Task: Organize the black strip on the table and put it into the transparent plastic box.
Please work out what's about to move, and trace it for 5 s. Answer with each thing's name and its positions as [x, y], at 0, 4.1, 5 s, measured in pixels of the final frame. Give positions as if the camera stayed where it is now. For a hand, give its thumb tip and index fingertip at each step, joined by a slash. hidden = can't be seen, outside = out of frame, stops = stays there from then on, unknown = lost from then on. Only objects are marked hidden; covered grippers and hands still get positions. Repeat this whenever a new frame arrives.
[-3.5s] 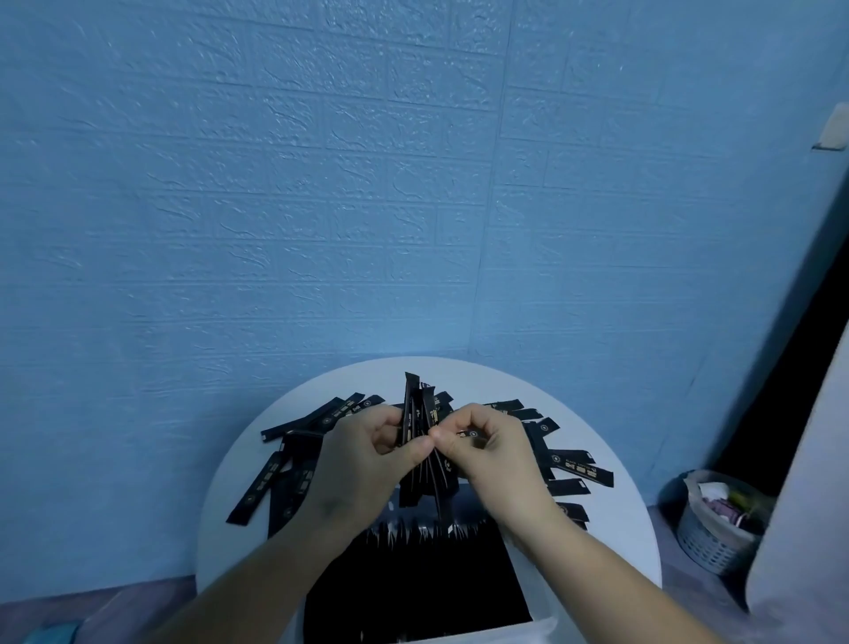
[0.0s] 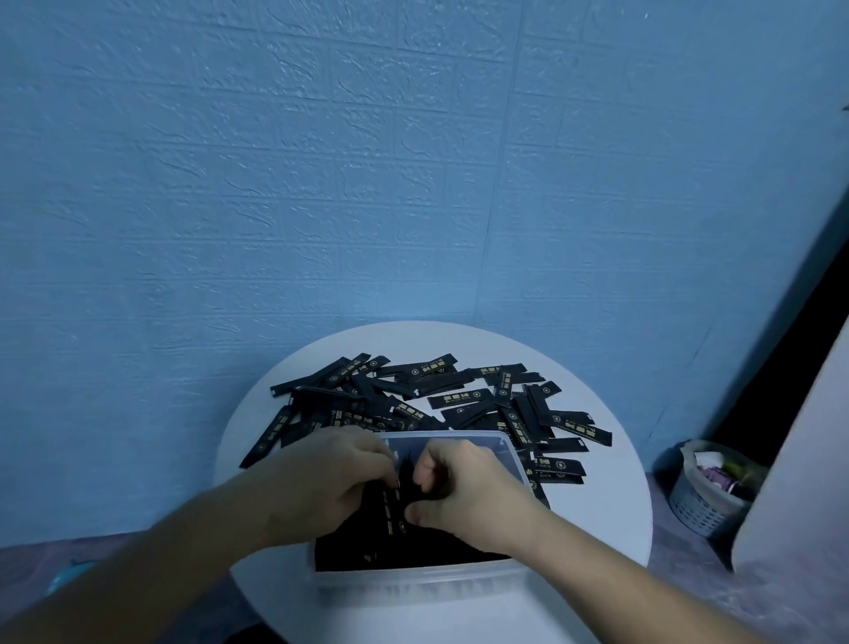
black strip sachet: [474, 412] [464, 370] [411, 512]
left hand: [361, 485]/[397, 489] [381, 521]/[410, 501] [386, 518]/[410, 496]
right hand: [407, 511]/[423, 484] [465, 376]/[467, 356] [429, 512]/[426, 491]

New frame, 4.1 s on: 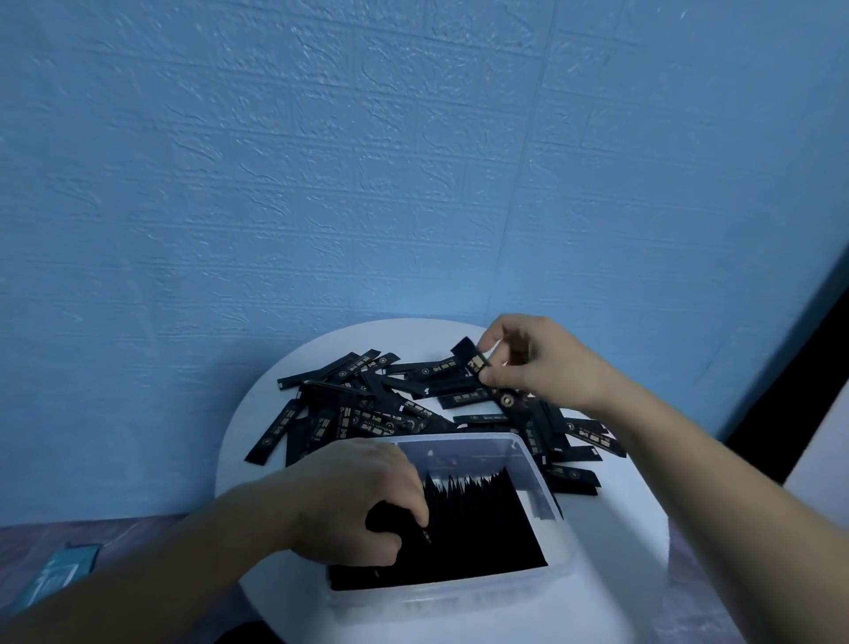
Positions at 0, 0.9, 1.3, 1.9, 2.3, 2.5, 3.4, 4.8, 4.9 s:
black strip sachet: [483, 372] [423, 517] [432, 520] hidden hidden hidden hidden hidden hidden
bundle of black strips: hidden hidden hidden hidden hidden hidden [444, 386] [442, 367] [442, 363]
left hand: [392, 525]/[422, 506] [397, 522]/[422, 500] [399, 519]/[430, 508] [386, 495]/[414, 501] [398, 451]/[412, 455] [385, 403]/[400, 407] [383, 429]/[391, 417] [436, 376]/[441, 351] [437, 371]/[435, 351]
right hand: [482, 378]/[485, 358] [440, 518]/[438, 496] [438, 518]/[443, 493] [435, 504]/[444, 492] [466, 462]/[469, 458] [484, 409]/[485, 406] [468, 376]/[469, 371] [454, 344]/[461, 355] [445, 351]/[449, 355]

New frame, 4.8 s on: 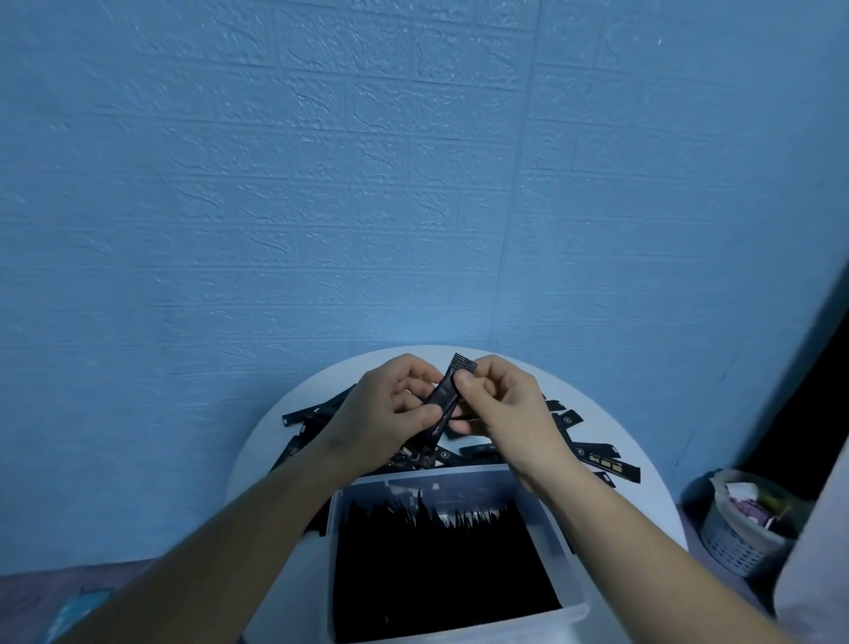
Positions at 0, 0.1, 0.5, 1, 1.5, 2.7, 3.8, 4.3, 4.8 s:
bundle of black strips: [442, 401] [441, 396] [466, 400] [472, 408] [459, 401] [454, 401] [457, 389] [456, 405] [456, 400]
left hand: [435, 410]/[439, 384] [437, 405]/[434, 385] [385, 428]/[398, 430] [410, 440]/[409, 437] [444, 397]/[445, 396] [388, 464]/[398, 456] [438, 394]/[435, 383] [437, 393]/[446, 388] [397, 431]/[405, 421]
right hand: [452, 377]/[460, 388] [443, 384]/[448, 388] [462, 389]/[478, 388] [469, 400]/[493, 404] [460, 394]/[469, 397] [453, 402]/[471, 405] [462, 390]/[463, 382] [454, 400]/[451, 388] [452, 400]/[448, 389]

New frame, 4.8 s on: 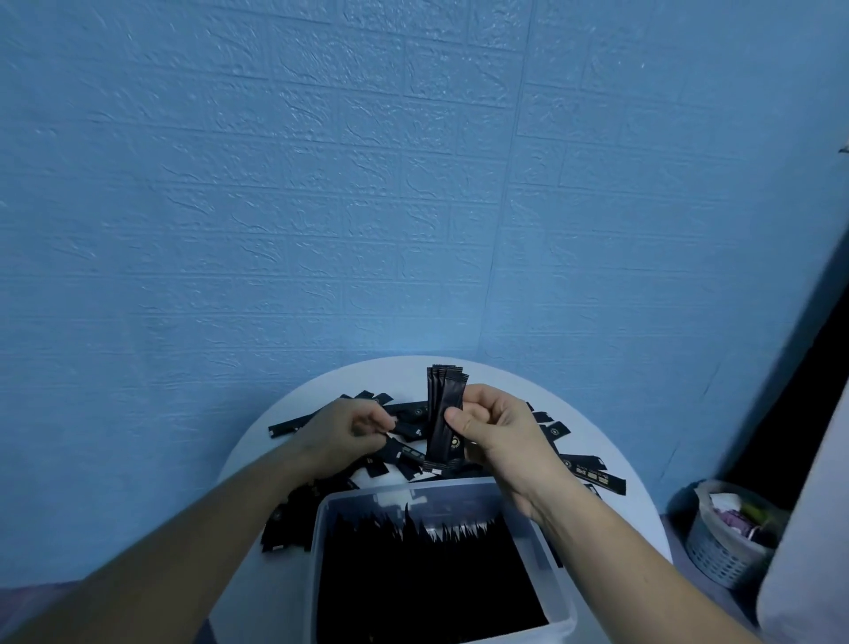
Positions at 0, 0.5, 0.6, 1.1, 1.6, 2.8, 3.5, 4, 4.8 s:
bundle of black strips: [444, 413] [450, 411] [447, 412] [447, 417] [443, 410] [455, 435] [485, 492] [507, 517] [477, 553]
left hand: [385, 443]/[393, 433] [391, 464]/[404, 447] [393, 459]/[405, 443] [394, 419]/[414, 412] [415, 380]/[421, 353] [437, 437]/[438, 406] [440, 488]/[452, 479] [422, 548]/[477, 555] [396, 541]/[449, 568]
right hand: [441, 413]/[437, 402] [449, 414]/[447, 405] [446, 414]/[444, 405] [444, 417]/[445, 412] [448, 414]/[460, 413] [461, 426]/[444, 410] [478, 476]/[507, 491] [497, 502]/[533, 513] [459, 537]/[478, 524]

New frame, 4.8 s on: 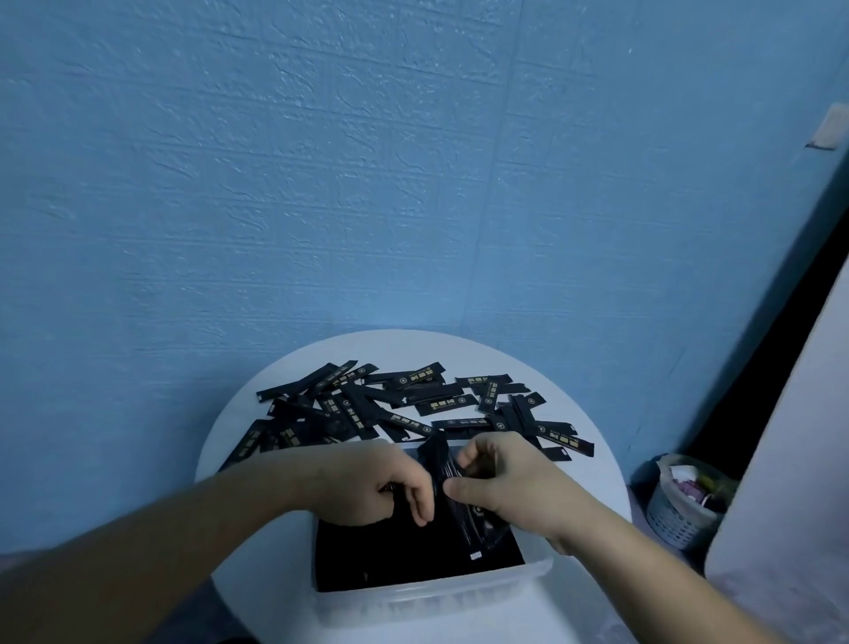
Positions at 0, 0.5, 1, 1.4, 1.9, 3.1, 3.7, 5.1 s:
bundle of black strips: [458, 498] [442, 516] [435, 522] [430, 519] [437, 514] [450, 523] stops
left hand: [383, 488]/[432, 512] [395, 484]/[426, 489] [396, 475]/[435, 475] [398, 477]/[429, 487] [393, 476]/[432, 489] [418, 492]/[465, 508] [421, 525]/[460, 510] [409, 512]/[443, 507]
right hand: [441, 484]/[459, 473] [416, 510]/[446, 478] [413, 519]/[439, 492] [420, 527]/[444, 501] [463, 500]/[450, 487] [476, 475]/[464, 477] [467, 474]/[464, 460] [479, 513]/[460, 506]

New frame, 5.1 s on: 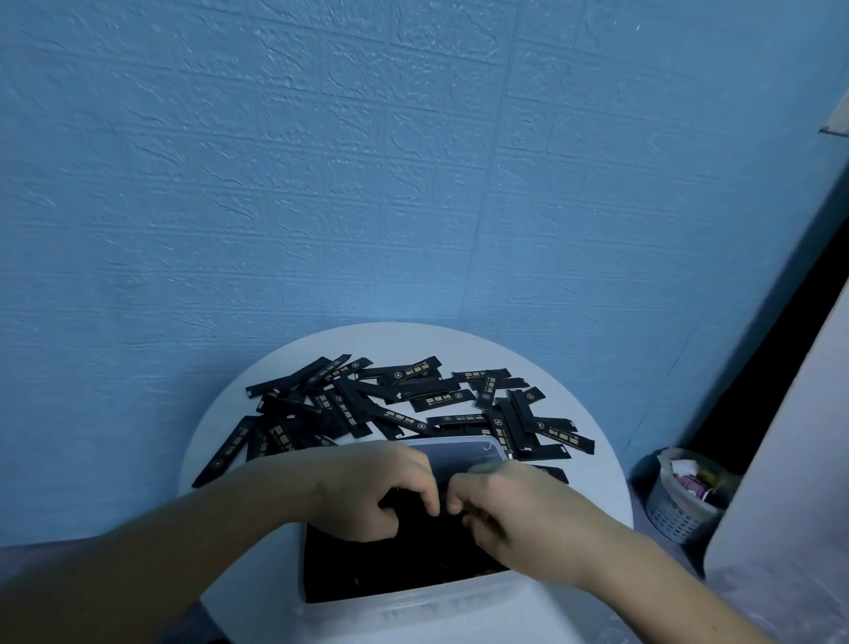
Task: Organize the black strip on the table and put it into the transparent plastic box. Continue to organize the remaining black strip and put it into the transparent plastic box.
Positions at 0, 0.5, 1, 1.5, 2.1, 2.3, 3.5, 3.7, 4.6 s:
black strip sachet: [403, 421] [403, 421] [403, 421] [403, 421] [403, 421] [404, 420] [405, 418] [403, 420] [427, 360]
left hand: [399, 515]/[436, 510] [387, 499]/[446, 496] [370, 482]/[408, 512] [382, 492]/[411, 521] [389, 473]/[411, 486] [394, 453]/[424, 471] [383, 407]/[399, 404] [395, 418]/[400, 415] [418, 381]/[415, 378]
right hand: [473, 516]/[453, 509] [491, 521]/[448, 524] [476, 511]/[444, 514] [462, 522]/[450, 517] [457, 523]/[455, 517] [471, 510]/[464, 509] [461, 411]/[455, 414] [459, 401]/[453, 406] [428, 369]/[443, 369]

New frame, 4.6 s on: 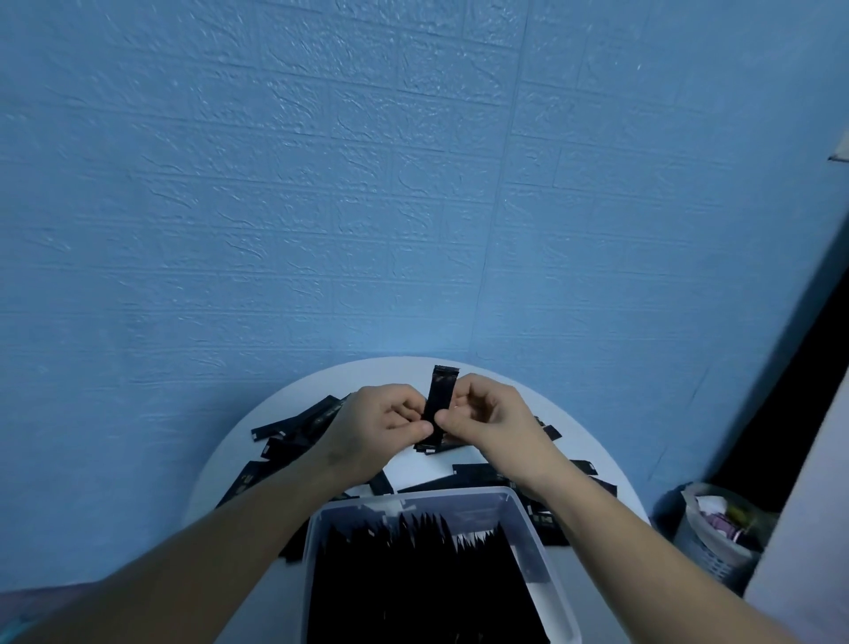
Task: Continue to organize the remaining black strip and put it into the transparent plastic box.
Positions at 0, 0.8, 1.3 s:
black strip sachet: [438, 405] [455, 434] [444, 419]
black strip sachet: hidden [390, 466] [415, 406]
left hand: [428, 428]/[425, 424] [388, 469]/[400, 470] [411, 392]/[416, 398]
right hand: [438, 415]/[455, 415] [454, 441]/[474, 439] [445, 426]/[454, 423]

